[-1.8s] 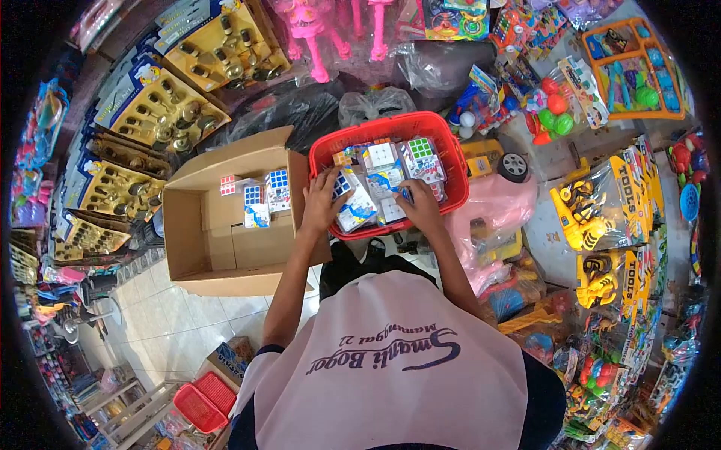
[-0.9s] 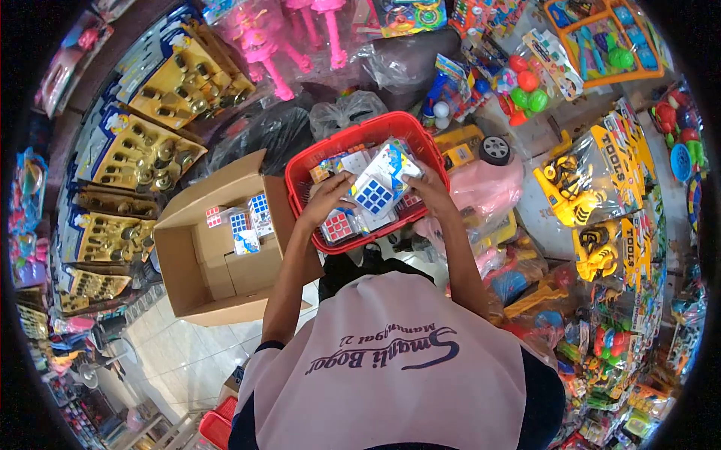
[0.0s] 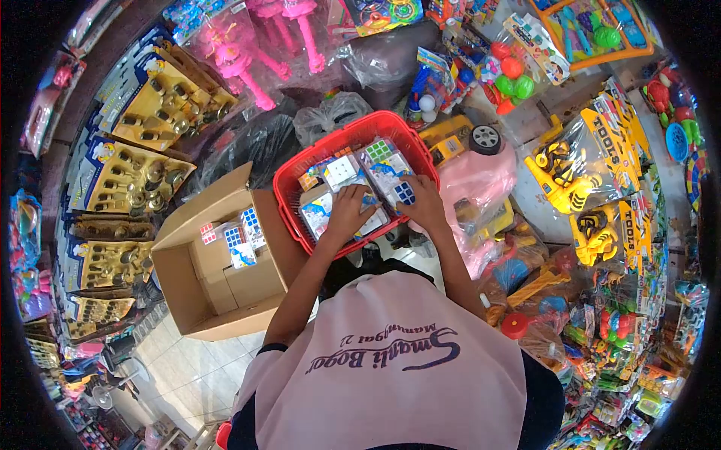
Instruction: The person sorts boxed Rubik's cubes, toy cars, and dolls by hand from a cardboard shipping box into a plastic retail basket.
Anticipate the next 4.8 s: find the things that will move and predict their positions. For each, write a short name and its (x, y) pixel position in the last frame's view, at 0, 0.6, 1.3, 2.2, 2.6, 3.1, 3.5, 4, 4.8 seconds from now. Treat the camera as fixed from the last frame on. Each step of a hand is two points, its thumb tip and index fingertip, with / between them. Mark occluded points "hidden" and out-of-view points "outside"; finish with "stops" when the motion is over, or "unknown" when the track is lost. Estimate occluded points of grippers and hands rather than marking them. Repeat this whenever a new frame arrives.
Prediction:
boxed Rubik's cube: (214, 231) (214, 231) (214, 231) (214, 231) (214, 231) (214, 231) (214, 231) (218, 240) (183, 263)
boxed Rubik's cube: (239, 247) (239, 247) (239, 247) (239, 247) (239, 247) (239, 247) (237, 249) (238, 265) (230, 263)
left hand: (377, 206)/(370, 193) (374, 224)/(365, 201) (375, 230)/(368, 202) (325, 355)/(320, 352) (269, 357)/(268, 352) (206, 293)/(202, 284) (213, 252)/(198, 235) (213, 249)/(203, 236) (164, 271)/(173, 263)
right hand: (400, 204)/(405, 178) (395, 211)/(402, 180) (396, 212)/(416, 187) (347, 325)/(351, 318) (284, 359)/(288, 355) (230, 271)/(233, 260) (238, 250)/(229, 230) (239, 270)/(242, 244) (217, 265)/(232, 251)

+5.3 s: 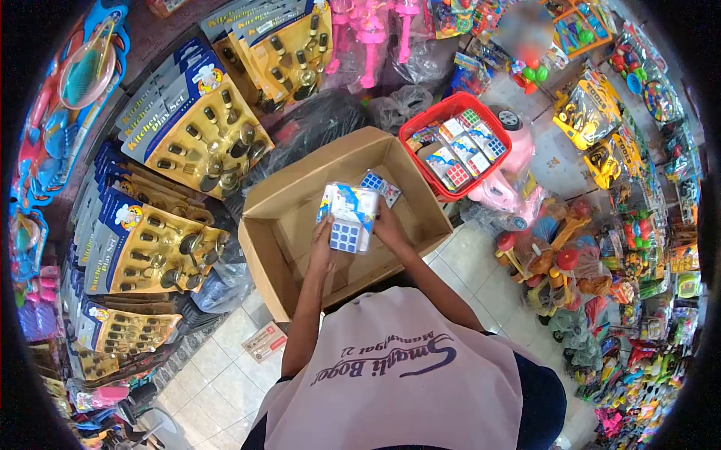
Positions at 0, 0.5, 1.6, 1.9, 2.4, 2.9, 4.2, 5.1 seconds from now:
boxed Rubik's cube: (350, 218) (324, 220) (334, 246) (353, 236) (381, 195) (396, 198) (395, 192) (414, 154)
boxed Rubik's cube: (331, 204) (346, 214) (358, 229) (381, 221) (405, 180) (410, 180) (411, 175) (438, 138)
boxed Rubik's cube: (380, 187) (375, 189) (405, 201) (436, 192) (454, 126) (430, 131) (426, 147) (453, 117)
left hand: (329, 219)/(338, 211) (312, 225)/(318, 216) (322, 254)/(336, 237) (342, 243)/(358, 229) (370, 201)/(384, 188) (389, 204)/(399, 189) (390, 199)/(396, 185) (411, 155)/(418, 145)
right hand: (361, 214)/(368, 200) (379, 198)/(384, 174) (411, 172)/(393, 185) (450, 169)/(432, 170) (463, 113)/(462, 106) (431, 124)/(426, 115) (435, 152)/(414, 141) (453, 120)/(441, 133)

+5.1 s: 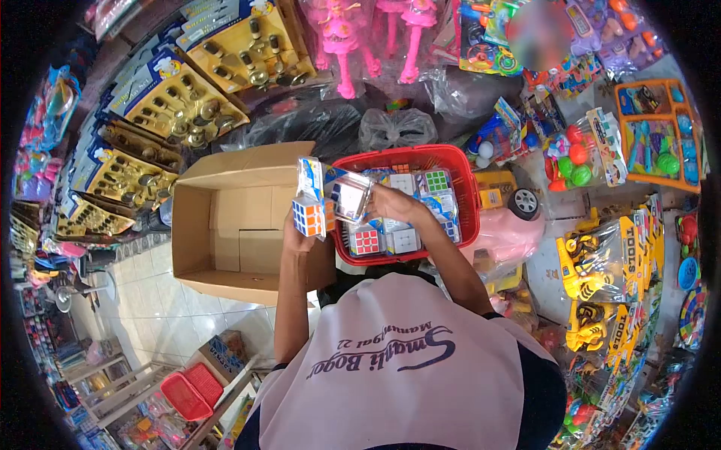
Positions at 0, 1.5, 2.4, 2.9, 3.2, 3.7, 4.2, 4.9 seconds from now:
boxed Rubik's cube: (310, 199) (285, 214) (362, 203) (412, 194) (401, 197) stops
boxed Rubik's cube: (348, 193) (360, 199) stops
left hand: (293, 202)/(312, 192) (259, 227)/(279, 215) (332, 219)/(348, 219) (364, 229)/(357, 210) (374, 236)/(361, 208) (376, 236)/(362, 207) (382, 223)/(360, 203) (342, 212)/(329, 205)
right hand: (370, 181)/(350, 190) (347, 222)/(365, 201) (378, 226)/(364, 215) (411, 217)/(428, 197) (400, 223)/(418, 199) (410, 229)/(407, 200) (409, 232)/(404, 202) (469, 200)/(483, 186)

